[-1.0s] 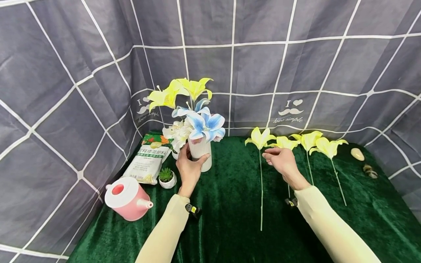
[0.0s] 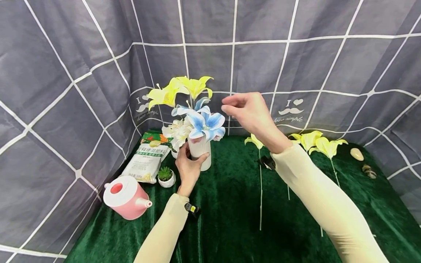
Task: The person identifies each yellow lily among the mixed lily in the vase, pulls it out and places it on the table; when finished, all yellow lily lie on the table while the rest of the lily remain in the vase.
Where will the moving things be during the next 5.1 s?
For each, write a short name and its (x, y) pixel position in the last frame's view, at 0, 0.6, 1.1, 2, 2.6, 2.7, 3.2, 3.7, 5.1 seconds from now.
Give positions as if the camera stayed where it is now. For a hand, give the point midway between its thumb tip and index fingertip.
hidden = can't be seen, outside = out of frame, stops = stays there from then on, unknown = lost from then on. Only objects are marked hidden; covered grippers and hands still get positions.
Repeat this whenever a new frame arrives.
yellow lily with green stem: (194, 88) (193, 88) (186, 88) (197, 80) (198, 78) (199, 76) (214, 64) (230, 55) (249, 55)
right hand: (223, 105) (198, 99) (188, 104) (196, 98) (197, 97) (197, 96) (205, 85) (218, 76) (222, 85)

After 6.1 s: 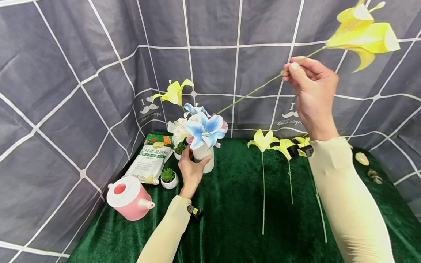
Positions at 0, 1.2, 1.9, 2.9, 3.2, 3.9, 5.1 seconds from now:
yellow lily with green stem: hidden (251, 122) (239, 139) stops

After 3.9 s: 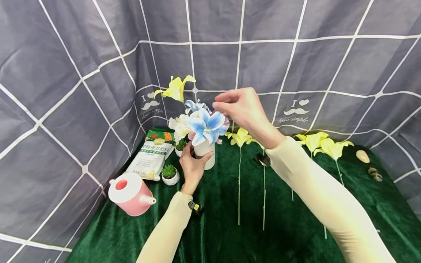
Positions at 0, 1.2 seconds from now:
right hand: (216, 103) (185, 102)

